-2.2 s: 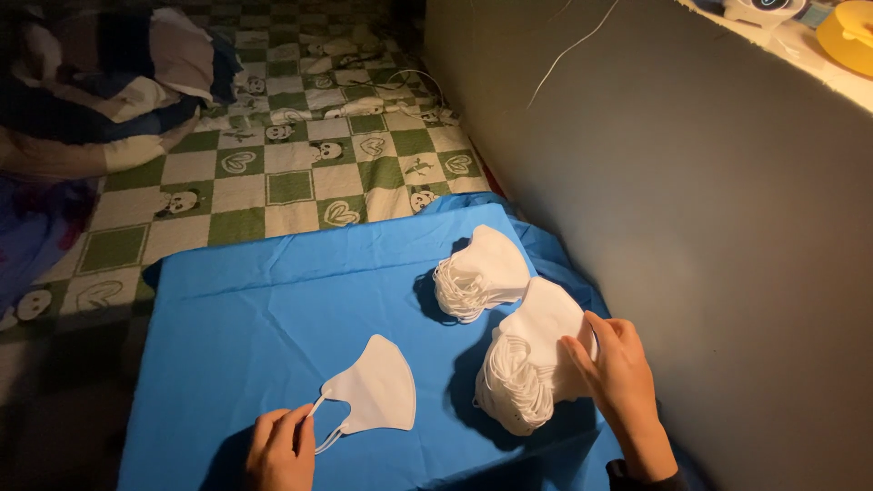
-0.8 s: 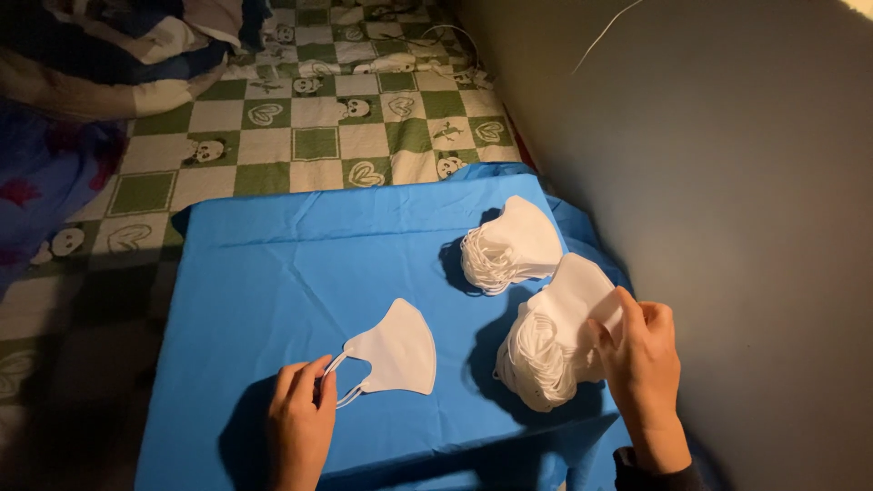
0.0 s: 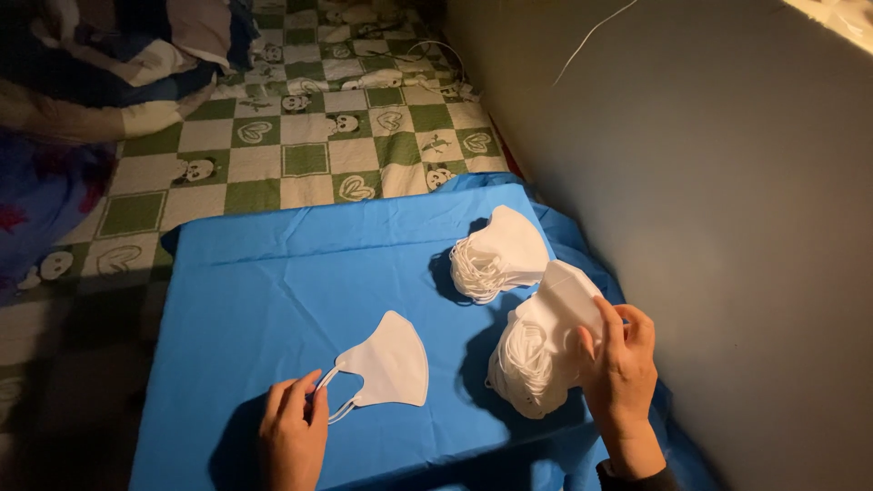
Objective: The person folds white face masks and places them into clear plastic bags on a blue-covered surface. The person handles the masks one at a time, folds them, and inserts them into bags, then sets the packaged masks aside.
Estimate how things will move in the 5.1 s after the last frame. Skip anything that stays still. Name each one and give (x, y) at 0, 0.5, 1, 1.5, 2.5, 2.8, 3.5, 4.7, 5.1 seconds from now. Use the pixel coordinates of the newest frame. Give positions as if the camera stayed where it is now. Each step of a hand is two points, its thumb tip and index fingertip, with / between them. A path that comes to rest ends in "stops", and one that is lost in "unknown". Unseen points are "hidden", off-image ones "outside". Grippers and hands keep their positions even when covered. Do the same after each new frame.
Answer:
white face mask: (566, 301) (515, 362) (409, 390) (386, 360) (390, 362) stops
left hand: (320, 391)/(318, 373) (369, 413)/(348, 362) (335, 405)/(340, 393) (316, 379)/(322, 365) (326, 383)/(327, 363) (318, 387)/(326, 369) (313, 384)/(309, 371) stops
right hand: (583, 331)/(598, 303) (574, 379)/(568, 368) (459, 402)/(458, 356) (431, 367)/(420, 342) (430, 366)/(416, 349) (430, 371)/(417, 351) (590, 333)/(614, 298) (575, 342)/(601, 302) (576, 338)/(604, 304)

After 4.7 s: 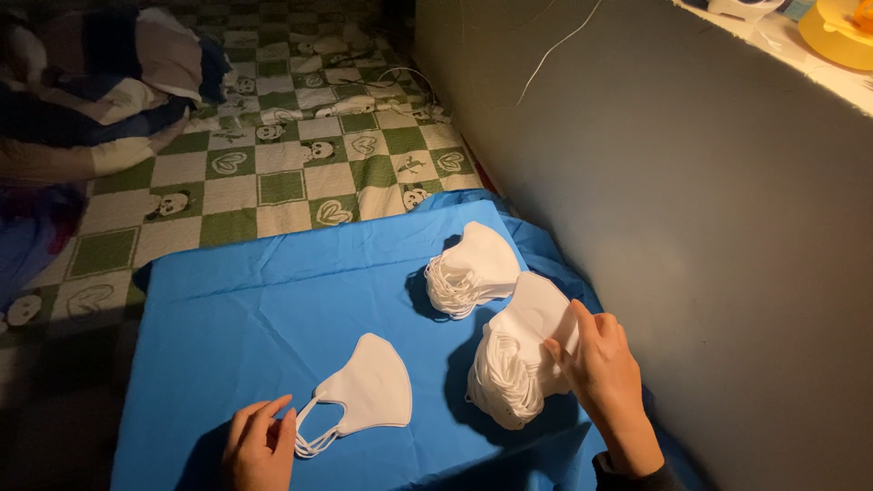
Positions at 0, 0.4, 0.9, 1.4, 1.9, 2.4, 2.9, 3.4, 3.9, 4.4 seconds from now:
white face mask: (535, 314) (535, 313) (542, 319) (448, 369) (371, 385) stops
left hand: (293, 414)/(289, 399) (294, 414)/(289, 399) (289, 412)/(287, 398) (374, 415)/(354, 352) (311, 399)/(312, 380) (306, 413)/(306, 388) stops
right hand: (549, 347)/(571, 307) (550, 344)/(574, 309) (573, 331)/(573, 330) (492, 371)/(486, 368) (418, 388)/(406, 356) (412, 391)/(398, 368) (432, 402)/(423, 368) (555, 328)/(578, 295) (549, 334)/(567, 304) (549, 332)/(564, 306)

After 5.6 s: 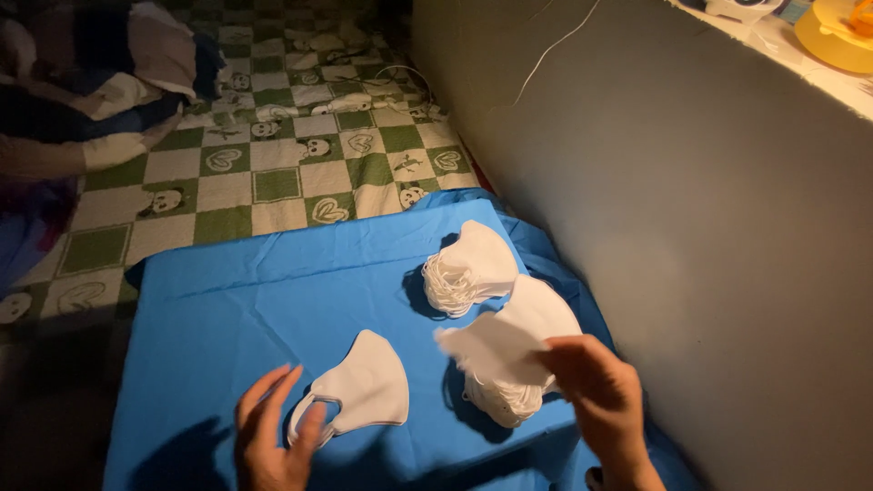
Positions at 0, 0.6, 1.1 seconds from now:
white face mask: (499, 349) (370, 380) (363, 384)
right hand: (556, 376)/(547, 350) (421, 382)/(415, 347) (409, 385)/(398, 361)

